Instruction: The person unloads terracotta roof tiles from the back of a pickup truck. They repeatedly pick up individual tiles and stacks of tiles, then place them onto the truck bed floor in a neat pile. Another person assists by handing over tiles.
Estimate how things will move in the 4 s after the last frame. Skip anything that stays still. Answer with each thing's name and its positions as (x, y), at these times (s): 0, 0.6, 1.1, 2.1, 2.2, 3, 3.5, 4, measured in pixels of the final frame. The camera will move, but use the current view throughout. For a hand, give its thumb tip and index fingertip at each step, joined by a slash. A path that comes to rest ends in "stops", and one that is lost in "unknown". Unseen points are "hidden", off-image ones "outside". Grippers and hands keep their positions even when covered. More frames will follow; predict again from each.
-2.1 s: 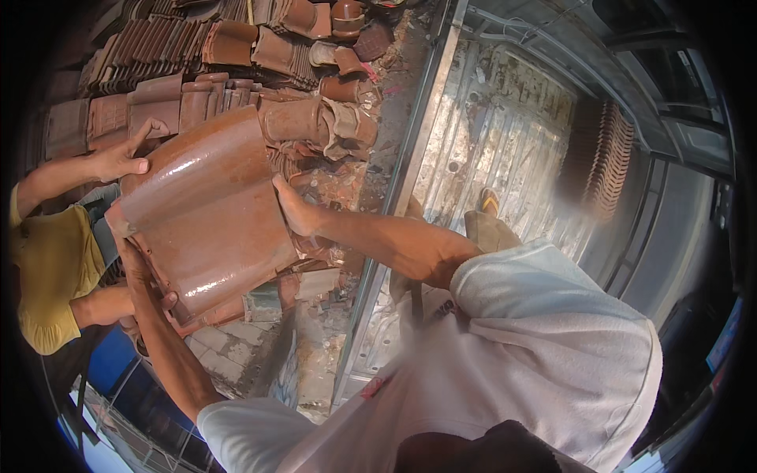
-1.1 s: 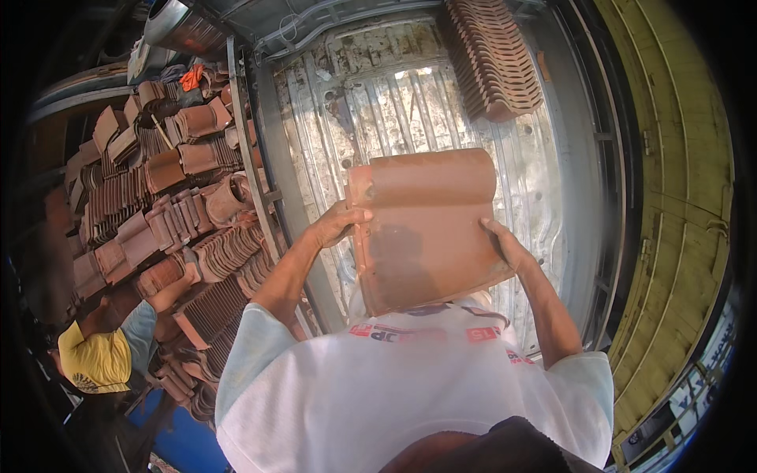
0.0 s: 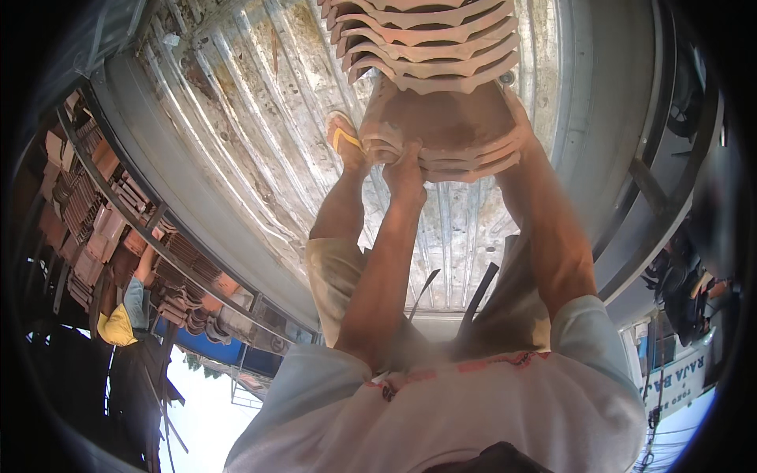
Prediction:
stack of terracotta roof tiles: (440, 132) (445, 107) (350, 108) stops
stack of terracotta roof tiles: hidden hidden hidden (104, 342) (104, 342) (110, 312) (117, 309) (208, 365)
left hand: (413, 135)/(409, 132) (353, 105)/(379, 95) (349, 120)/(387, 109) (177, 277)/(189, 268) (163, 286)/(172, 277) (116, 316)/(118, 304) (122, 279)/(126, 260) (182, 311)/(198, 283)
right hand: (497, 83)/(476, 85) (515, 56)/(493, 54) (537, 91)/(523, 97) (364, 139)/(382, 120) (310, 104)/(323, 89) (114, 271)/(125, 274) (128, 262)/(143, 242) (297, 334)/(292, 300)

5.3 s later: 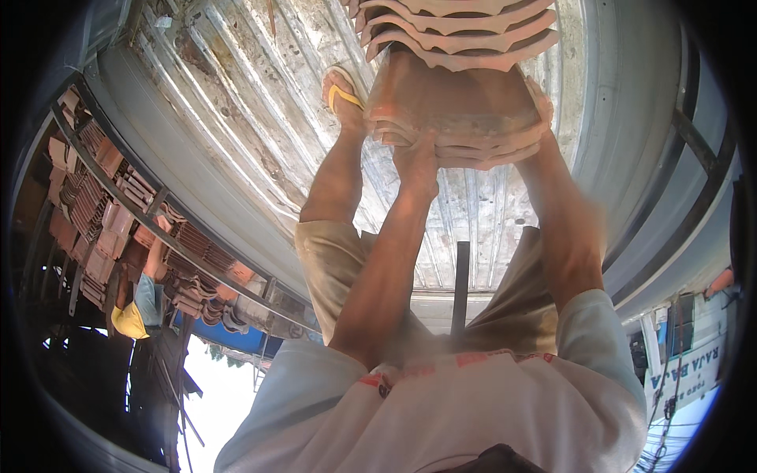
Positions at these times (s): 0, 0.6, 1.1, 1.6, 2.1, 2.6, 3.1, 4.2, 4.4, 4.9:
stack of terracotta roof tiles: (455, 118) (483, 95) (461, 68) (461, 68) (461, 68) (461, 68) (461, 68) (461, 68) (461, 68) hidden
stack of terracotta roof tiles: hidden hidden hidden (116, 307) (116, 307) (121, 297) (142, 308) (380, 279) (439, 207) (493, 132)
left hand: (432, 127)/(422, 121) (439, 72)/(445, 81) (356, 184)/(368, 170) (175, 262)/(187, 251) (133, 315)/(139, 303) (118, 309)/(124, 297) (136, 304)/(141, 276) (322, 292)/(337, 260) (412, 225)/(403, 204) (462, 123)/(449, 114)
right hand: (529, 79)/(508, 79) (559, 76)/(538, 74) (605, 175)/(606, 173) (327, 134)/(345, 125) (120, 186)/(129, 173) (106, 276)/(113, 267) (127, 274)/(150, 251) (502, 222)/(484, 221) (528, 163)/(507, 164) (543, 74)/(523, 73)

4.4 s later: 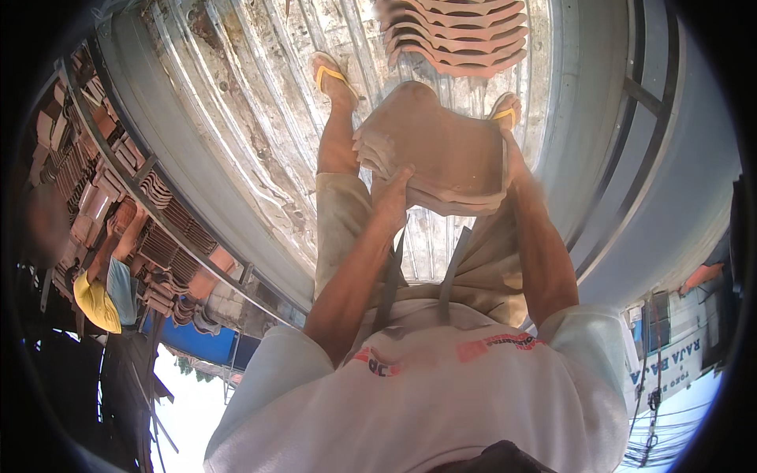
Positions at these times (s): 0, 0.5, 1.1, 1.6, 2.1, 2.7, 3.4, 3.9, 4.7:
stack of terracotta roof tiles: (433, 154) (477, 99) (498, 101) (490, 100) (458, 78) stops
stack of terracotta roof tiles: hidden hidden hidden hidden hidden hidden (91, 289) (96, 267) (142, 299)
left hand: (409, 168)/(398, 157) (451, 88)/(439, 86) (393, 50)/(406, 55) (379, 65)/(399, 67) (373, 70)/(380, 83) (241, 199)/(259, 196) (95, 306)/(99, 300) (82, 282)/(88, 265) (112, 278)/(119, 246)
right hand: (505, 127)/(486, 133) (517, 61)/(500, 61) (540, 64)/(520, 64) (543, 56)/(520, 57) (560, 69)/(530, 75) (491, 166)/(504, 172) (98, 169)/(107, 154) (88, 234)/(97, 233) (140, 316)/(161, 281)

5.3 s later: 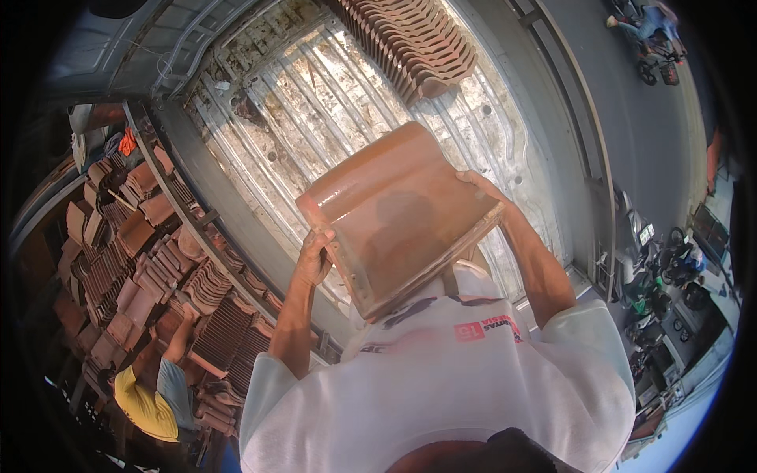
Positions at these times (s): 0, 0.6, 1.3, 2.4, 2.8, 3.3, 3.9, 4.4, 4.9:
stack of terracotta roof tiles: (400, 219) (474, 140) (474, 101) (453, 90) stops
stack of terracotta roof tiles: hidden hidden hidden hidden (146, 375) (147, 367) (180, 337) (259, 290) (376, 288)
left hand: (335, 227)/(343, 213) (464, 152)/(453, 154) (452, 92)/(448, 98) (376, 208)/(382, 210) (239, 292)/(246, 290) (137, 402)/(143, 400) (153, 373)/(157, 363) (203, 304)/(213, 276) (316, 300)/(322, 278)
right hand: (462, 168)/(446, 178) (502, 109)/(490, 117) (478, 70)/(469, 78) (534, 112)/(540, 115) (417, 115)/(426, 114) (165, 279)/(179, 270) (166, 298)/(183, 291) (292, 244)/(292, 239) (439, 246)/(414, 243)

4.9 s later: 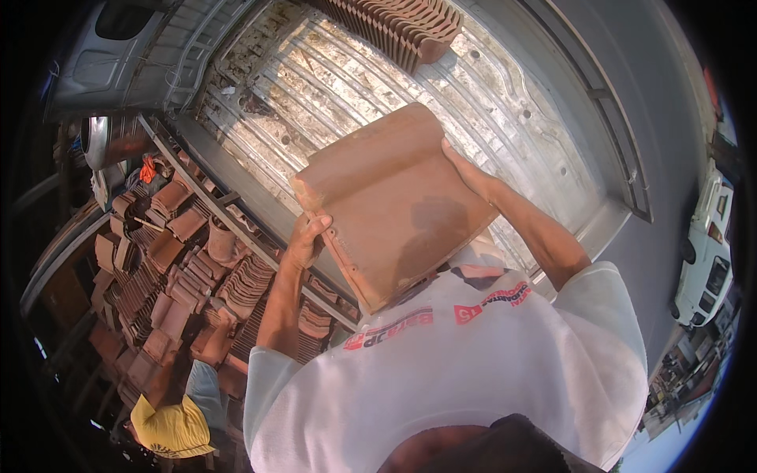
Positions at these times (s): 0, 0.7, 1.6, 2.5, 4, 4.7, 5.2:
stack of terracotta roof tiles: (394, 203) (464, 112) (472, 66) (475, 59) (452, 60) stops
stack of terracotta roof tiles: hidden hidden hidden hidden (166, 368) (169, 359) (192, 332)
left hand: (328, 216)/(335, 204) (455, 113)/(451, 121) (450, 57)/(452, 68) (454, 58)/(452, 72) (340, 237)/(340, 240) (164, 395)/(169, 395) (177, 367)/(182, 355)
right hand: (446, 140)/(425, 158) (502, 71)/(489, 85) (465, 34)/(461, 49) (481, 26)/(467, 35) (467, 87)/(477, 85) (174, 259)/(192, 256) (174, 286)/(189, 281)

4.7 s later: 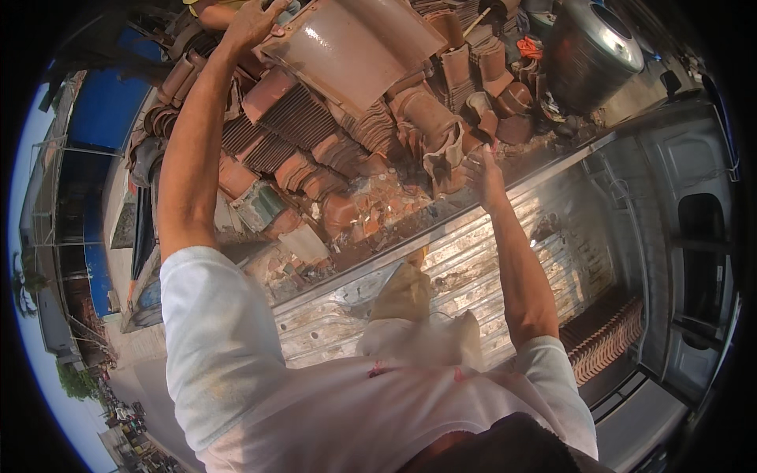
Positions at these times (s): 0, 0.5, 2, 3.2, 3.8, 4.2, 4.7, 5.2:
stack of terracotta roof tiles: (355, 50) (379, 110) (447, 434) (472, 401) (481, 402) (481, 402) (481, 402) hidden
left hand: (288, 3)/(282, 5) (322, 31)/(334, 41) (469, 434)/(461, 422) (493, 405)/(483, 399) (460, 396)/(450, 388) (384, 360)/(375, 357) (412, 322)/(400, 307) outside
right hand: (490, 149)/(471, 155) (464, 138)/(446, 137) (471, 450)/(464, 442) (498, 424)/(491, 414) (495, 426)/(481, 422) (461, 434)/(456, 432) (542, 346)/(540, 350) (449, 125)/(431, 138)

